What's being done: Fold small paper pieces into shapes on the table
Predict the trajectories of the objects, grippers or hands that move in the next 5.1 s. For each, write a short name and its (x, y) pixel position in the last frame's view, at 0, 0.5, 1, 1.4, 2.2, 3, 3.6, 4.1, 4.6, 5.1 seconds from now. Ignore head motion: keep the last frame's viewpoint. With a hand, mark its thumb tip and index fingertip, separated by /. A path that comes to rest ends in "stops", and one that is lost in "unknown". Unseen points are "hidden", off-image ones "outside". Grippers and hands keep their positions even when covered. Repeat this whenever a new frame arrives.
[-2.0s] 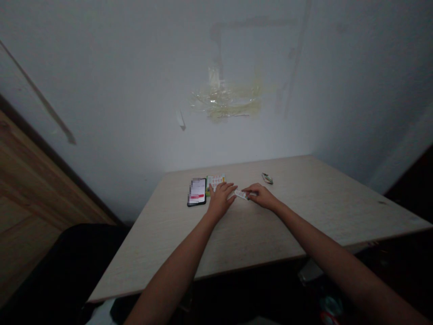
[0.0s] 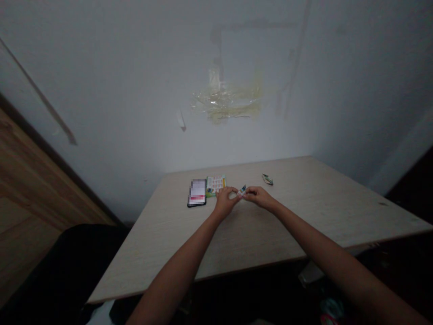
folded paper shape with dark edges: (267, 180) (267, 180) (267, 180) (267, 180) (267, 180) (267, 180) (267, 180) (265, 178) (253, 187) (251, 190)
left hand: (241, 196)/(239, 194) (240, 194)/(240, 194) (240, 195)/(240, 195) (239, 194)/(240, 195) stops
right hand: (243, 197)/(243, 197) (243, 195)/(243, 197) (243, 196)/(243, 197) (243, 196)/(243, 197) (243, 196)/(244, 197) (244, 195)/(244, 196) (252, 189)/(249, 189) (264, 187)/(264, 179) (259, 183)/(256, 181) (254, 187)/(254, 189)

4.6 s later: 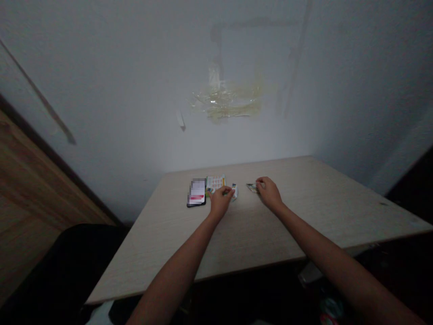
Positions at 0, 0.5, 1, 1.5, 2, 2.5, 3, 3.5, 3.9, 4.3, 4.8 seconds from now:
folded paper shape with dark edges: (252, 187) (250, 190) (244, 190) (243, 191) (242, 191) (242, 193) (241, 194) hidden hidden hidden hidden
left hand: (233, 191)/(233, 192) (236, 192)/(236, 195) (238, 192)/(238, 195) (237, 191)/(237, 194) (237, 191)/(237, 193) (238, 191)/(238, 193) (237, 191)/(237, 193) (237, 193)/(238, 193) (237, 194)/(238, 191) (236, 200)/(237, 191) (236, 199)/(236, 195)
right hand: (258, 183)/(255, 181) (254, 187)/(253, 189) (246, 187)/(248, 189) (245, 190)/(244, 184) (244, 191)/(243, 186) (243, 193)/(243, 188) (244, 197)/(241, 189) (243, 200)/(243, 184) (245, 198)/(245, 190) (246, 197)/(244, 190) (245, 197)/(243, 193)

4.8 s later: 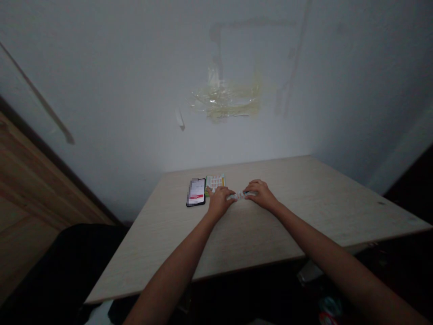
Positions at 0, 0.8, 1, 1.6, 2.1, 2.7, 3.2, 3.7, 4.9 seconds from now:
folded printed paper piece: (239, 196) (240, 197) (240, 195) (239, 197) (239, 195) (240, 193) (253, 182) (263, 179) (266, 178)
left hand: (235, 199)/(236, 194) (235, 200)/(237, 195) (234, 199)/(236, 192) (234, 198)/(236, 197) (233, 197)/(236, 195) (233, 195)/(234, 190) (231, 197)/(230, 191) (230, 196)/(229, 191) (227, 195)/(227, 191)
right hand: (245, 197)/(242, 193) (245, 198)/(242, 194) (246, 197)/(243, 191) (245, 196)/(244, 195) (246, 194)/(244, 192) (248, 193)/(246, 192) (259, 185)/(257, 184) (268, 183)/(267, 183) (271, 181)/(271, 181)

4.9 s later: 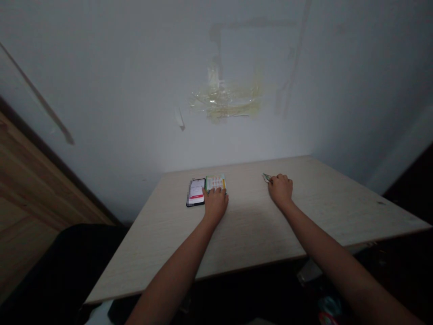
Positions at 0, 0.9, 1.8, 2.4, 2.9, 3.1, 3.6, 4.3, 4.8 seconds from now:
printed paper sheet with green border: (215, 182) (217, 183) (234, 187) (239, 189) (240, 190) stops
left hand: (227, 195)/(227, 191) (225, 192)/(225, 194) (237, 197)/(238, 196) (232, 192)/(229, 191) (232, 192)/(229, 190) (235, 195)/(235, 190) (240, 204)/(241, 198) (238, 197)/(239, 198) (238, 196)/(238, 183)
right hand: (271, 181)/(271, 181) (246, 196)/(242, 192) (245, 196)/(239, 193) (248, 194)/(245, 194) (250, 196)/(247, 195) (249, 200)/(248, 195) (249, 203)/(246, 194) (249, 197)/(247, 194) (249, 192)/(247, 186)

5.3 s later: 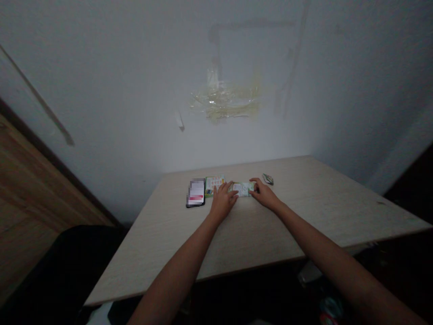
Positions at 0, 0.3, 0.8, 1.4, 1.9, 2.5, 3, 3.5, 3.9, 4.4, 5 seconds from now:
left hand: (236, 197)/(238, 193) (238, 199)/(239, 194) (236, 198)/(239, 194) (239, 201)/(241, 200) (241, 204)/(244, 200) (233, 199)/(235, 197) stops
right hand: (251, 192)/(250, 181) (250, 192)/(248, 187) (249, 194)/(246, 193) (249, 194)/(246, 192) (247, 194)/(245, 193) stops

